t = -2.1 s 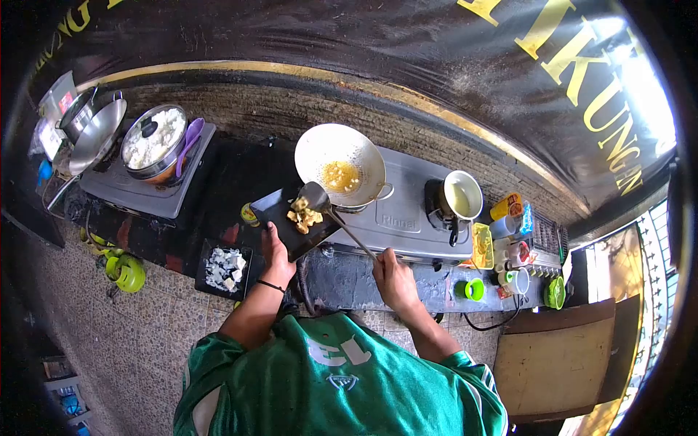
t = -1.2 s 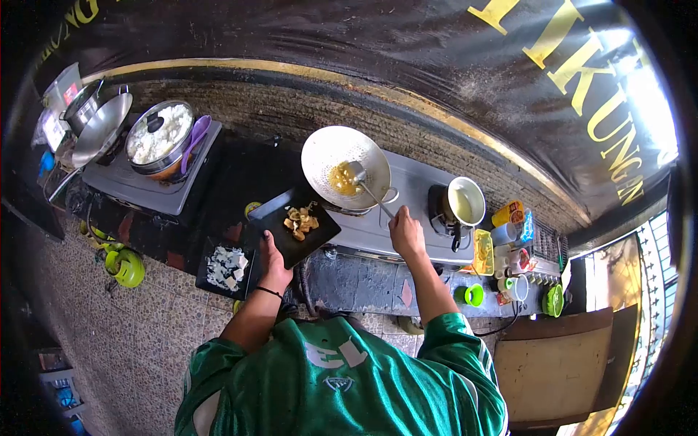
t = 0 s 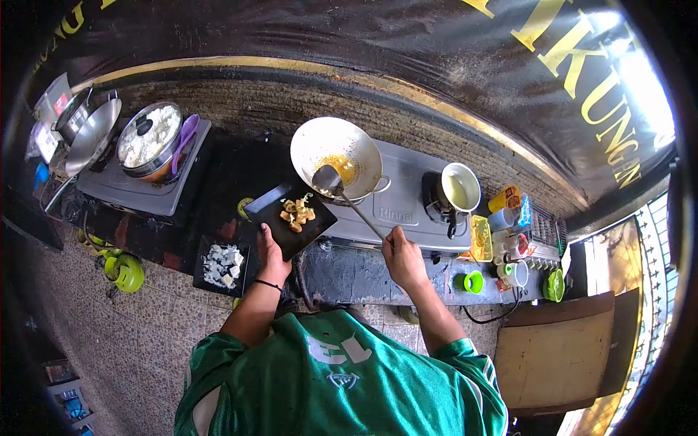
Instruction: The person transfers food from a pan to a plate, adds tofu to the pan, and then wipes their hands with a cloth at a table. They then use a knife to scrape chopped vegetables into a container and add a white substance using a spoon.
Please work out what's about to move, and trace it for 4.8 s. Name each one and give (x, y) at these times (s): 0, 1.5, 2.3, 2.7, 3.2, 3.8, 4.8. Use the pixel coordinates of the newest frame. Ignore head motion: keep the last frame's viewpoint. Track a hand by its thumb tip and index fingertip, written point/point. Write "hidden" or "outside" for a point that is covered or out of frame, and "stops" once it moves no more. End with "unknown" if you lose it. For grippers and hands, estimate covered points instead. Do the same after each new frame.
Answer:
black square plate for fried food: (290, 217) (281, 213) (280, 208) (277, 207) (276, 207) (280, 215) (293, 238)
long metal spatula: (353, 206) (351, 183) (329, 206) (360, 174) (335, 196) (356, 185) (365, 205)
pile of golden fried food pieces: (297, 213) (288, 208) (287, 202) (283, 204) (283, 202) (287, 210) (299, 234)
left hand: (261, 222)/(270, 222) (254, 221)/(262, 223) (254, 213)/(262, 212) (250, 216)/(256, 216) (249, 214)/(256, 213) (251, 220)/(261, 218) (264, 245)/(268, 245)
right hand: (386, 242)/(393, 239) (374, 208)/(381, 206) (369, 243)/(377, 240) (378, 199)/(386, 196) (367, 236)/(375, 233) (393, 228)/(400, 224) (397, 234)/(403, 231)

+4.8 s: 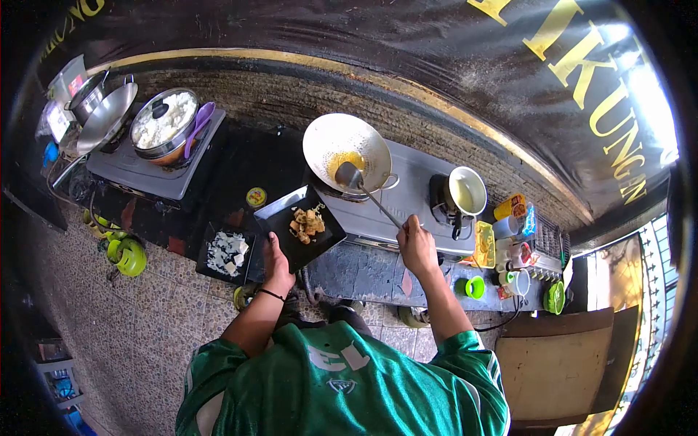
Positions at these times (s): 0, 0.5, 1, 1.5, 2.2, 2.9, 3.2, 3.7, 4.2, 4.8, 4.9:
black square plate for fried food: (300, 227) (303, 216) (327, 268) (367, 280) stops
long metal spatula: (373, 198) (360, 205) (384, 175) (386, 187) (381, 178) (392, 174) (416, 191) (407, 206) (393, 211) stops
black square plate with white batter: (226, 253) (226, 253) (226, 253) (226, 253) (226, 253) (226, 253) (226, 253) (227, 258) (242, 261) (254, 241) (252, 238)
pile of golden fried food pieces: (306, 223) (310, 211) (333, 268) (370, 280) (374, 270) stops
battered tofu cube: hidden hidden hidden hidden hidden hidden (230, 269) (230, 273) (246, 283) hidden hidden
battered tofu cube: hidden hidden hidden hidden hidden hidden (242, 249) (243, 252) (267, 262) hidden hidden
battered tofu cube: hidden hidden hidden hidden hidden hidden (237, 261) (238, 265) (258, 276) hidden hidden
left hand: (270, 232)/(275, 234) (274, 218)/(280, 217) (297, 272)/(302, 272) (353, 300)/(348, 285) (359, 280)/(353, 285) (233, 290)/(228, 290) (223, 277)/(220, 278) (230, 280)/(223, 273) (236, 289)/(228, 281) (249, 277)/(244, 268) (246, 272)/(242, 264)
right hand: (402, 229)/(409, 227) (397, 249)/(405, 245) (403, 198)/(409, 194) (412, 204)/(421, 196) (394, 207)/(399, 206) (414, 217)/(412, 218) (427, 241)/(423, 252) (405, 250)/(412, 251) (323, 260)/(322, 254) (261, 272)/(251, 257) (259, 267)/(248, 253)

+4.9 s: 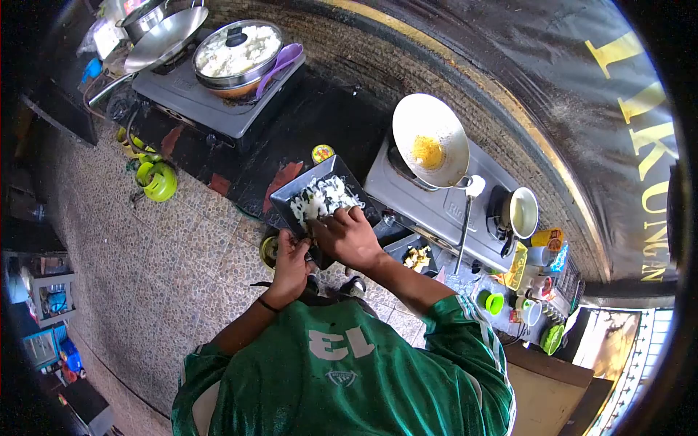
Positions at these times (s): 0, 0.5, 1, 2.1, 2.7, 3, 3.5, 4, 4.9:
black square plate with white batter: (324, 205) (329, 199) (319, 205) (317, 208) (313, 215) (312, 214) (317, 214) (320, 212) (325, 205)
battered tofu cube: hidden hidden (448, 154) (422, 146) stops
battered tofu cube: hidden hidden (344, 212) (348, 213) (346, 221) (349, 220) (355, 218) (357, 221) (413, 174)
left hand: (308, 239)/(303, 229) (316, 243)/(306, 219) (303, 236)/(296, 227) (298, 238)/(291, 227) (300, 249)/(292, 227) (295, 244)/(290, 224) (300, 243)/(293, 224) (303, 242)/(297, 227) (305, 238)/(299, 226)
right hand: (324, 238)/(317, 221) (331, 224)/(325, 211) (445, 156)/(453, 154) (361, 228)/(362, 213) (351, 233)/(343, 217) (352, 225)/(345, 210) (353, 227)/(351, 206) (356, 232)/(357, 218) (401, 181)/(405, 169)

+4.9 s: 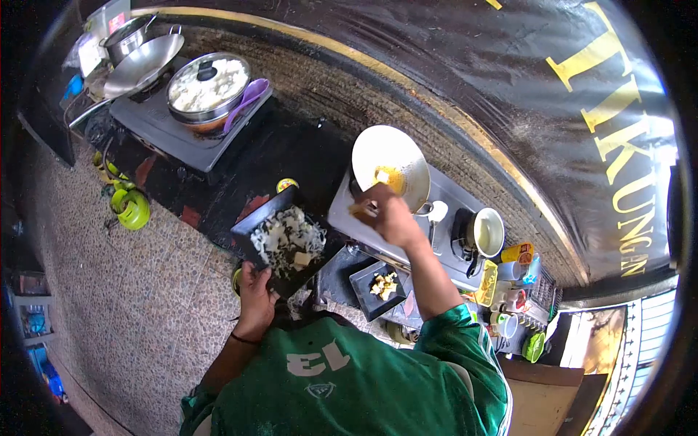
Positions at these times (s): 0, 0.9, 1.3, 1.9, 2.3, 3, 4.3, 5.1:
black square plate with white batter: (287, 240) (267, 246) (285, 242) (281, 250) (282, 251) (275, 249) (285, 255) (281, 251)
battered tofu cube: (369, 207) (397, 180) stops
battered tofu cube: (302, 259) (281, 265) (299, 263) (298, 270) (298, 270) (294, 267) hidden hidden
left hand: (270, 270)/(264, 259) (253, 277)/(246, 266) (262, 270)/(256, 261) (259, 273)/(257, 265) (260, 274)/(258, 264) (259, 274)/(257, 261) (268, 279)/(265, 266) (264, 275)/(260, 270)
right hand: (358, 215)/(361, 202) (437, 155)/(437, 145) (326, 241)/(323, 226) (317, 243)/(308, 237) (316, 245)/(313, 241) (295, 272)/(295, 258) (287, 248)/(279, 240) (284, 263)/(276, 256)

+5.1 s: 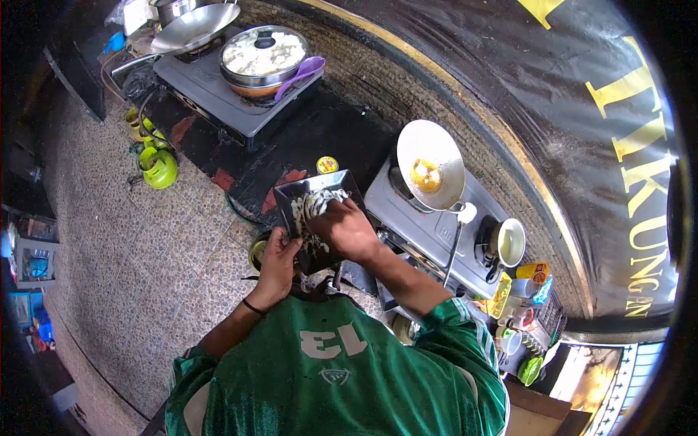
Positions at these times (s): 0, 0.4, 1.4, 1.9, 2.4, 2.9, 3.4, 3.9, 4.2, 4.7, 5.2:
black square plate with white batter: (320, 220) (330, 221) (329, 221) (335, 218) (328, 218) (306, 220) (304, 211) (299, 218) (290, 220) (295, 213) (295, 213)
left hand: (298, 241)/(295, 236) (304, 238)/(300, 232) (305, 239)/(303, 234) (313, 239)/(309, 235) (301, 237)/(298, 232) (280, 243)/(276, 239) (277, 233)/(276, 229) (280, 239)/(277, 230) (273, 242)/(270, 235) (269, 230)/(268, 234) (337, 184)/(317, 170)
right hand: (322, 231)/(315, 223) (340, 190)/(339, 182) (327, 223)/(318, 209) (343, 239)/(338, 234) (441, 182)/(448, 176) (447, 176)/(448, 176) (456, 173)/(457, 174) (326, 221)/(329, 217) (329, 238)/(338, 222) (362, 269)/(370, 256) (386, 284)/(395, 273)

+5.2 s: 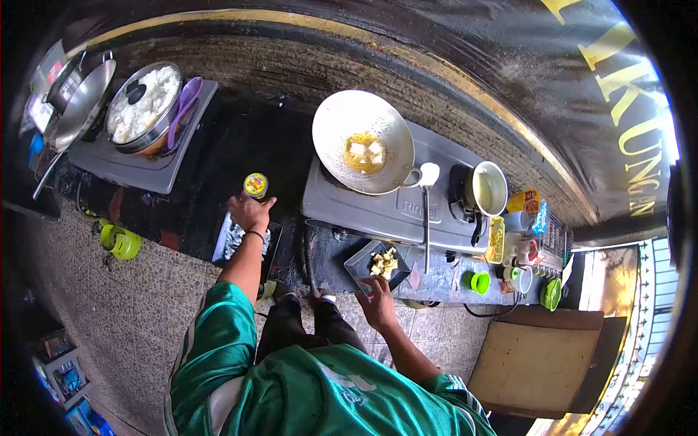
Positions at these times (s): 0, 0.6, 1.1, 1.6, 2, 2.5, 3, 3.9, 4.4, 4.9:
plastic oil cup with yellow lid: (255, 186) (257, 166) (334, 119) (351, 107) (358, 107) (354, 113) (353, 110) (335, 83) (296, 98) (256, 145)
left hand: (272, 201)/(246, 195) (271, 171)/(247, 158) (334, 130)/(334, 105) (349, 119)/(339, 105) (356, 118)/(345, 106) (354, 122)/(341, 112) (352, 117)/(342, 113) (340, 81)/(342, 67) (304, 99)/(309, 71) (273, 146)/(264, 136)
right hand: (358, 293)/(364, 278) (372, 293)/(377, 279) (378, 280)/(381, 266) (381, 285)/(385, 270) (383, 287)/(386, 273) (382, 287)/(384, 273) (380, 286)/(382, 272) (371, 283)/(372, 267) (355, 283)/(356, 270) (347, 297)/(350, 284)

